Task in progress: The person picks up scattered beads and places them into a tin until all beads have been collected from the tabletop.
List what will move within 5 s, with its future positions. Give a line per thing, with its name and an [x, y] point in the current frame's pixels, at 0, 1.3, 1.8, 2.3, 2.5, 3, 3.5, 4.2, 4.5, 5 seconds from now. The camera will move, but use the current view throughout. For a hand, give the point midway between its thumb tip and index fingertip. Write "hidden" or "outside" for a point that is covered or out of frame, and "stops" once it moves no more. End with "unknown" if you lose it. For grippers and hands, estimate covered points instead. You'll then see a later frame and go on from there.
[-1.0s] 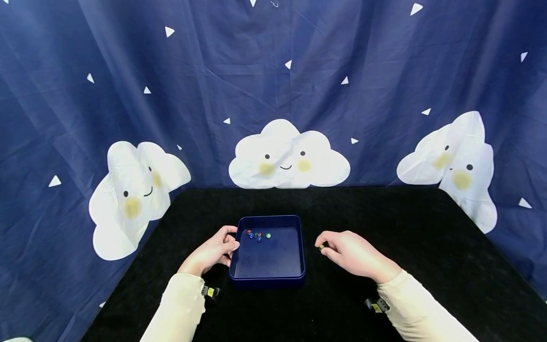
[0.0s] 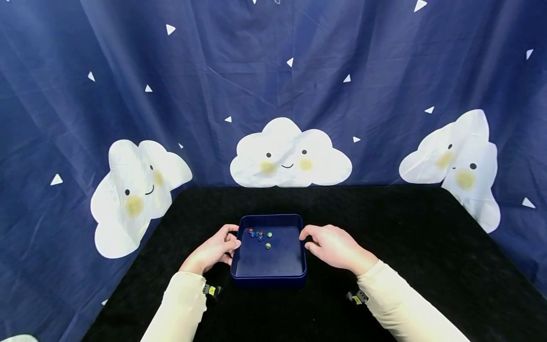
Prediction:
blue glass bead: [350, 268] [350, 268] [352, 271] [353, 270] [349, 264] [336, 252] [322, 249] [303, 253] [278, 242] [278, 242]
right hand: [303, 244] [350, 261] [351, 274] [351, 272] [347, 266] [333, 252] [317, 250] [298, 246] [305, 247] [323, 249]

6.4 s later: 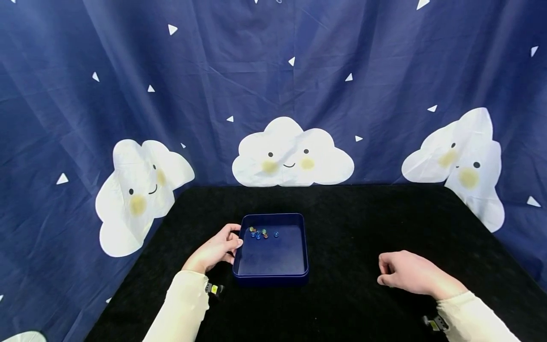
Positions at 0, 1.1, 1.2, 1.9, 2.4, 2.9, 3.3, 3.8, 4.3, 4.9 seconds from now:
dark amber glass bead: hidden [344, 252] [339, 253] [303, 252] [257, 237] stops
right hand: [381, 281] [343, 255] [338, 254] [303, 248] [305, 248] [321, 251] [344, 251] [364, 264] [386, 286] [392, 277]

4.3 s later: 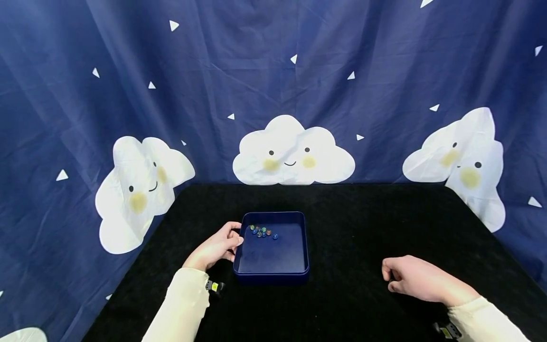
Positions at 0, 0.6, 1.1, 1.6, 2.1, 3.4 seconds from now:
yellowish clear glass bead: hidden hidden [385, 265] [322, 245] [295, 236] [275, 230]
right hand: [387, 285] [392, 276] [383, 268] [321, 247] [293, 238] [312, 237]

